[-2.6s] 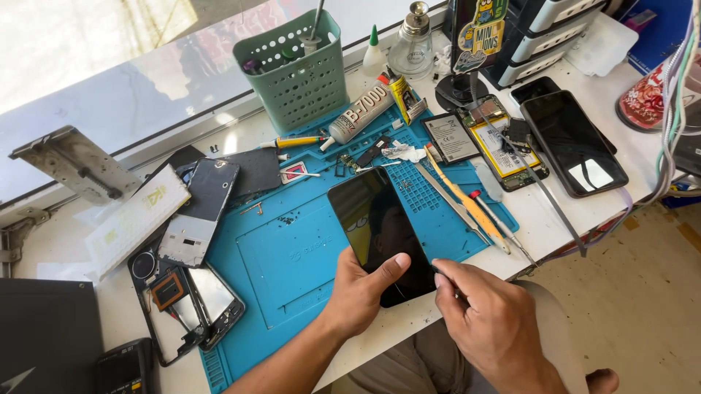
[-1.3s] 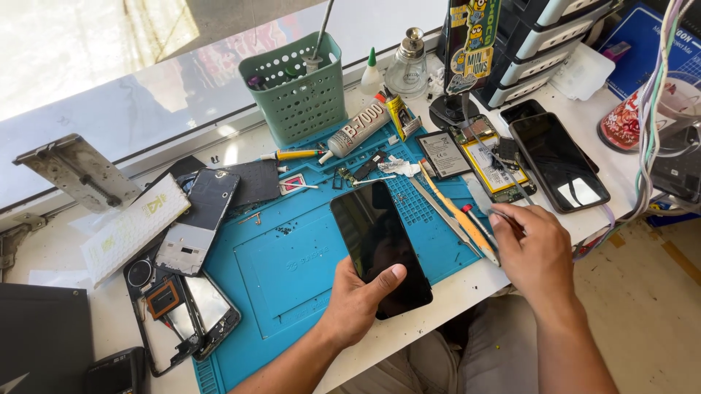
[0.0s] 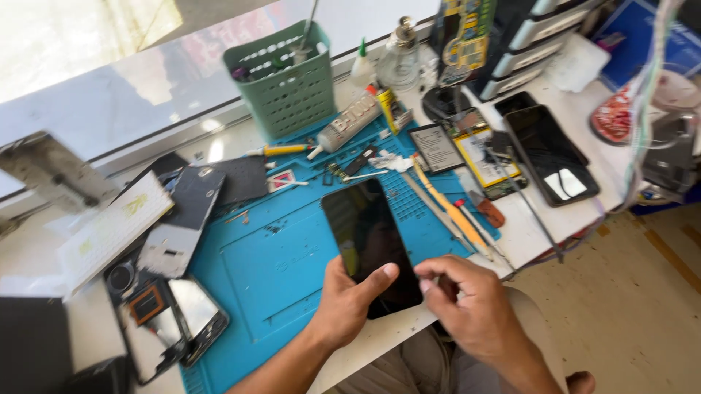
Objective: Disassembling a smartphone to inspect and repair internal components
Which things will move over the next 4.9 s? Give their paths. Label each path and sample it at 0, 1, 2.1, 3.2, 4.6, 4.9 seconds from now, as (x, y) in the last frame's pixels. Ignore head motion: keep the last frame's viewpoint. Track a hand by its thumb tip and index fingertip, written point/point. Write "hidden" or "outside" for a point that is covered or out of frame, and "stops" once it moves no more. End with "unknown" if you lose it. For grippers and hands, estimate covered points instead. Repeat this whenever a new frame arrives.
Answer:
small black SIM tray: hidden hidden hidden hidden (436, 267) (429, 225)
left hand: (395, 263)/(382, 275) (393, 263)/(389, 250) (398, 265)/(389, 263) (396, 264)/(391, 251) (387, 262)/(385, 243) (386, 282)/(382, 265)
right hand: (425, 283)/(416, 274) (419, 287)/(411, 272) (428, 281)/(415, 276) (431, 284)/(416, 275) (458, 264)/(436, 250) (445, 236)/(443, 223)

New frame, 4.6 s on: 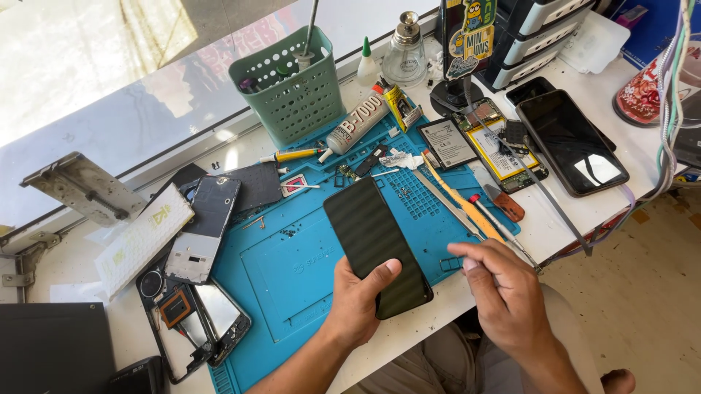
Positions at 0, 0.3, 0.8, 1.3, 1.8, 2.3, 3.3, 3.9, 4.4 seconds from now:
black smartphone: (377, 247) (376, 257) (365, 253) (363, 254) (366, 253) (369, 254) (373, 256) stops
small black SIM tray: (450, 264) (441, 221) (429, 206) stops
left hand: (398, 262)/(396, 242) (397, 281)/(393, 264) (376, 262)/(380, 252) (375, 261)/(374, 244) (385, 259)/(382, 243) (388, 265)/(384, 260) (395, 271)/(398, 254) (399, 272)/(393, 267) (404, 273)/(398, 263)
right hand: (470, 261)/(448, 247) (456, 232)/(454, 220) (441, 208)/(438, 202) (433, 214)/(438, 211) (418, 287)/(415, 293) (418, 297)/(414, 303) (422, 308)/(413, 307) (423, 305)/(416, 303) (424, 300)/(418, 302)

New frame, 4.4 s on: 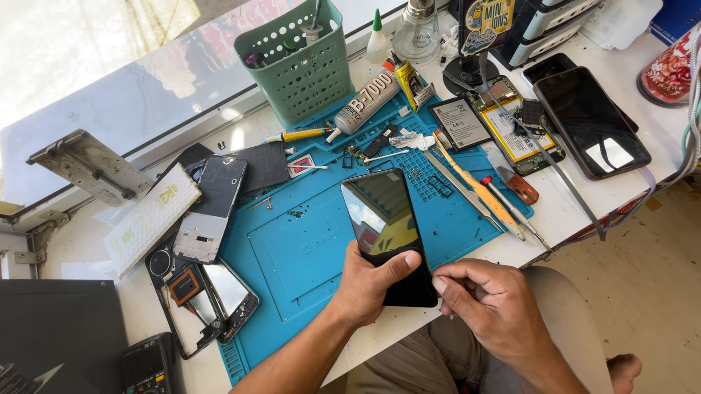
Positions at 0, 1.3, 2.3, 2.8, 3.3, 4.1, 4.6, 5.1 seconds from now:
black smartphone: (389, 238) (393, 242) (402, 251) (403, 256) (408, 261) (408, 262) stops
left hand: (418, 255)/(412, 244) (423, 261)/(418, 249) (427, 269)/(428, 248) (427, 274)/(428, 256) (431, 281)/(429, 267) (429, 278)/(426, 264) (430, 281)/(419, 260) (429, 281)/(403, 251)
right hand: (438, 283)/(432, 284) (438, 267)/(432, 262) (440, 252)/(430, 200) (439, 248)/(433, 193) (442, 246)/(440, 173) (448, 235)/(429, 184) (448, 225)/(434, 189) (456, 216)/(440, 192)

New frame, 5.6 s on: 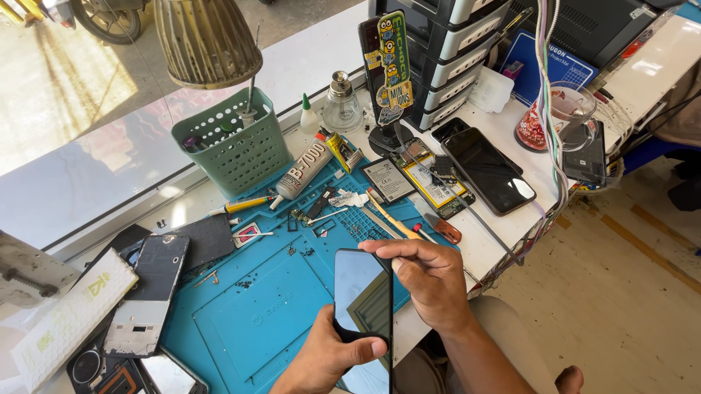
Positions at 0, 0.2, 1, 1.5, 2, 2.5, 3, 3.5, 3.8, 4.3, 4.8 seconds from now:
black smartphone: (364, 321) (362, 322) (366, 324) (369, 325) (376, 329) (375, 325) (365, 256) (334, 289) (337, 291) (341, 293) (333, 293)
left hand: (381, 335)/(366, 306) (384, 337)/(384, 318) (386, 339)/(378, 316) (385, 346)/(378, 318) (390, 356)/(385, 331) (361, 333)/(386, 329) (337, 300)/(370, 292) (320, 282)/(334, 270) (326, 283)/(341, 273) (332, 285)/(340, 270) (324, 283)/(346, 280)
right hand: (395, 262)/(379, 254) (396, 262)/(378, 254) (401, 262)/(387, 254) (407, 264)/(380, 254) (410, 270)/(391, 262) (409, 277)/(389, 253) (403, 291)/(403, 253) (364, 335)/(371, 278) (382, 330)/(382, 280) (389, 321)/(393, 262) (385, 328)/(380, 290)

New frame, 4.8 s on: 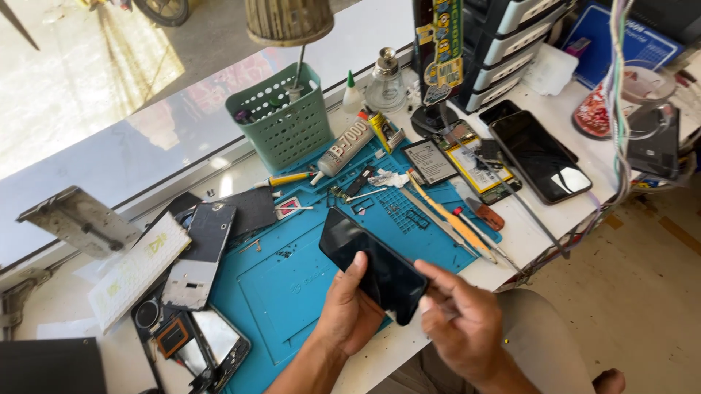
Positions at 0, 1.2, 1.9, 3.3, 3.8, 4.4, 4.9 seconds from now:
black smartphone: (372, 264) (364, 270) (369, 273) (375, 282) (380, 286) (385, 292) (390, 296)
left hand: (364, 254)/(384, 255) (370, 261)/(371, 269) (384, 271)/(380, 269) (395, 280)/(384, 280) (399, 285)/(395, 279) (404, 293)/(402, 283) (411, 302)/(408, 290)
right hand: (424, 301)/(421, 264) (417, 328)/(407, 305) (421, 334)/(405, 292) (422, 323)/(404, 287) (415, 318)/(410, 267) (418, 308)/(409, 263) (424, 296)/(412, 266)

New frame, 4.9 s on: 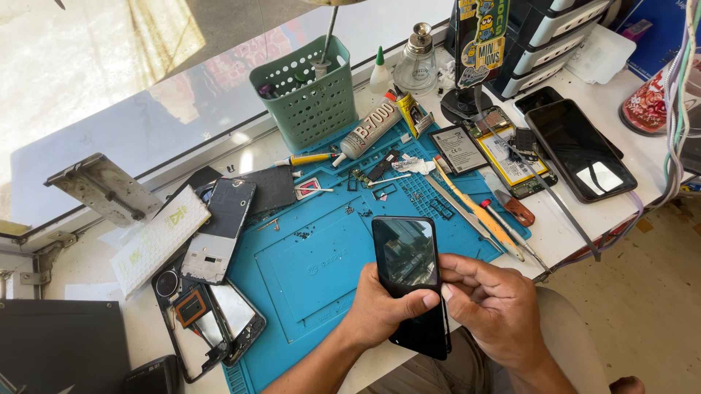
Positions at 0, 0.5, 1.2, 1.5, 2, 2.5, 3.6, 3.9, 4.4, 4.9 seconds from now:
black smartphone: (411, 286) (418, 290) (418, 292) (419, 293) (417, 295) (408, 288) (385, 275) (384, 272) (392, 273) (401, 277)
black phone back cover: hidden hidden hidden (453, 308) (452, 310) (425, 293) (400, 273) (403, 267) (452, 255) outside
left hand: (433, 294)/(429, 281) (440, 300)/(429, 290) (441, 300)/(424, 291) (442, 302)/(420, 295) (435, 302)/(434, 273) (403, 280)/(427, 265) (392, 293)/(417, 232) (391, 292)/(414, 227) (391, 291)/(420, 229) (405, 292)/(434, 240)
right hand: (447, 288)/(436, 257) (454, 280)/(448, 206) (454, 261)/(434, 219) (454, 253)/(437, 223) (455, 240)/(432, 205) (420, 235)/(407, 202) (397, 345)/(427, 249) (416, 333)/(421, 271) (480, 324)/(461, 270) (700, 260)/outside

